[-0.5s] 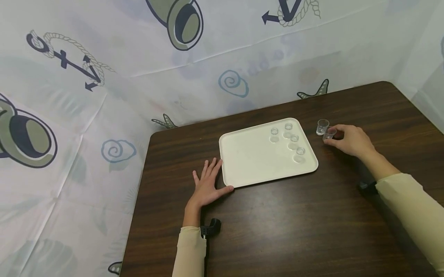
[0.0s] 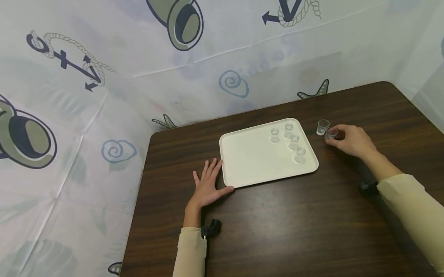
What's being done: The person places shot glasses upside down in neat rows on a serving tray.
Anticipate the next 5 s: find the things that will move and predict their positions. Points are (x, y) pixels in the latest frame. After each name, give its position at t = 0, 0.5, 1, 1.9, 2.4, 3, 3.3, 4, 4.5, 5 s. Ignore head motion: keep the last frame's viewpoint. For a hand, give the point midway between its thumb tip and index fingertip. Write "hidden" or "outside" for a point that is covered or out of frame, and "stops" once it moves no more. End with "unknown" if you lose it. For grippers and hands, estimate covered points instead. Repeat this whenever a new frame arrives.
clear shot glass: (331, 135) (339, 129) (331, 123) (287, 137) (279, 146) stops
right hand: (321, 136) (328, 131) (324, 125) (284, 137) (275, 144) (274, 146) (273, 147) (269, 148) (270, 138) (292, 119)

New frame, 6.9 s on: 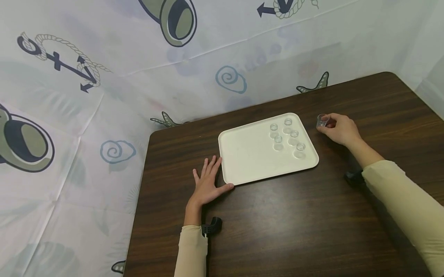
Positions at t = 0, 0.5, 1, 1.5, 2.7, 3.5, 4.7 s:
clear shot glass: (322, 121) (322, 121) (323, 121) (326, 119) (291, 135) (284, 151) (283, 154)
right hand: (314, 124) (314, 125) (316, 125) (319, 122) (289, 134) (282, 151) (276, 154)

